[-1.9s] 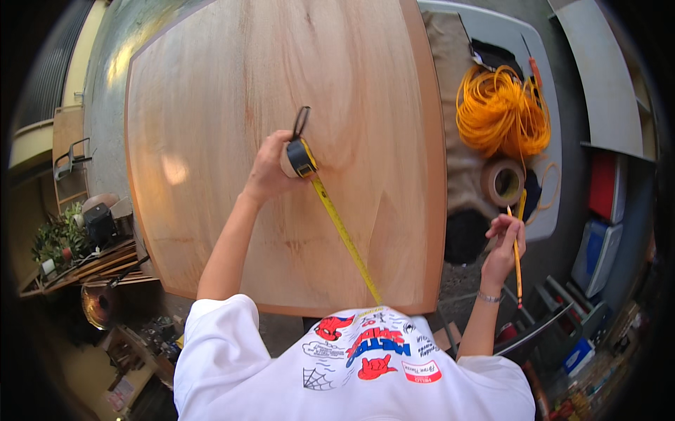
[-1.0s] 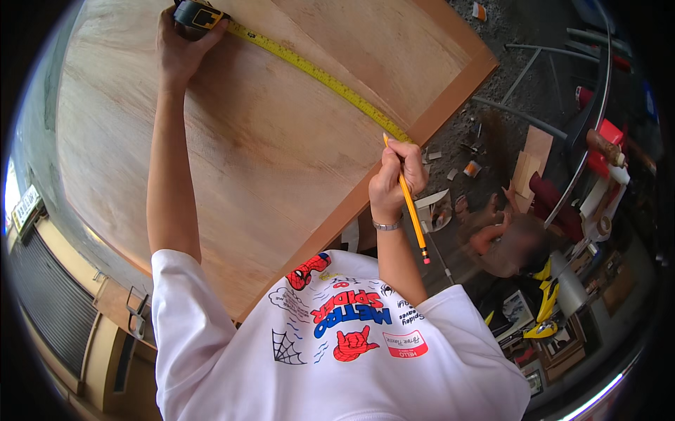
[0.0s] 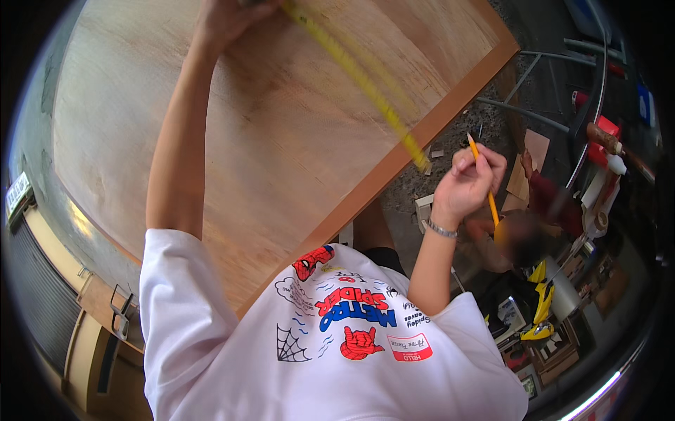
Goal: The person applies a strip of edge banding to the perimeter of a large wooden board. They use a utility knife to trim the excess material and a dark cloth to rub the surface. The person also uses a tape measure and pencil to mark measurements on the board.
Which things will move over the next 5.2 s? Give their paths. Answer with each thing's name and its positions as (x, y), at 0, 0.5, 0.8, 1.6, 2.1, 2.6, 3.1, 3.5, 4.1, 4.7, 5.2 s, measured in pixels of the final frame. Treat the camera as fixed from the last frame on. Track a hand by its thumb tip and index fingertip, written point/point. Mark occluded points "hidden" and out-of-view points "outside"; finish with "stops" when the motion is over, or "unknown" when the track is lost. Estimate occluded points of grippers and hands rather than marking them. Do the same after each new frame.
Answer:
black and yellow tape measure: (332, 47) (147, 116) (153, 113) (279, 159) (248, 177) (135, 239) (136, 228) (139, 230) (154, 236) (251, 216) (224, 257)
yellow pencil with eraser: (486, 183) (376, 271) (328, 265) (350, 257) (374, 291) (320, 326) (254, 327) (257, 325) (294, 358) (195, 323) (185, 307)
left hand: (276, 5)/outside (165, 122)/(139, 105) (173, 115)/(146, 103) (184, 113)/(148, 96) (184, 148)/(154, 124) (147, 240)/(127, 231) (149, 231)/(127, 222) (154, 236)/(130, 223) (163, 243)/(143, 224) (249, 221)/(267, 205) (240, 230)/(254, 221)
right hand: (484, 158)/(481, 152) (354, 234)/(355, 228) (316, 226)/(309, 222) (336, 220)/(327, 217) (371, 263)/(369, 259) (312, 306)/(314, 302) (245, 305)/(241, 303) (249, 302)/(244, 301) (291, 342)/(288, 343) (208, 308)/(209, 306) (201, 294)/(201, 292)

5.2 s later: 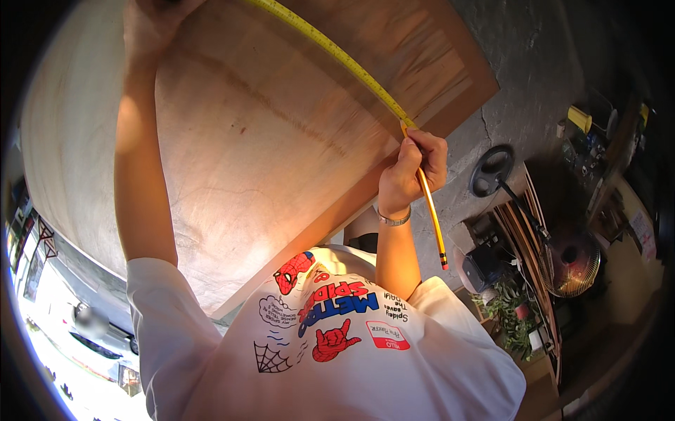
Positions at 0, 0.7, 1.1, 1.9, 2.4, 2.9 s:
black and yellow tape measure: (327, 44) (347, 56) (361, 60) (200, 41) (392, 62) (381, 60)
yellow pencil with eraser: (426, 194) (435, 186) (444, 186) (385, 275) (418, 233) (448, 168)
left hand: outside outside outside (229, 47)/(185, 29) outside outside
right hand: (413, 139)/(406, 134) (414, 133)/(406, 129) (416, 142)/(411, 140) (377, 247)/(379, 241) (414, 195)/(422, 184) (423, 122)/(410, 119)

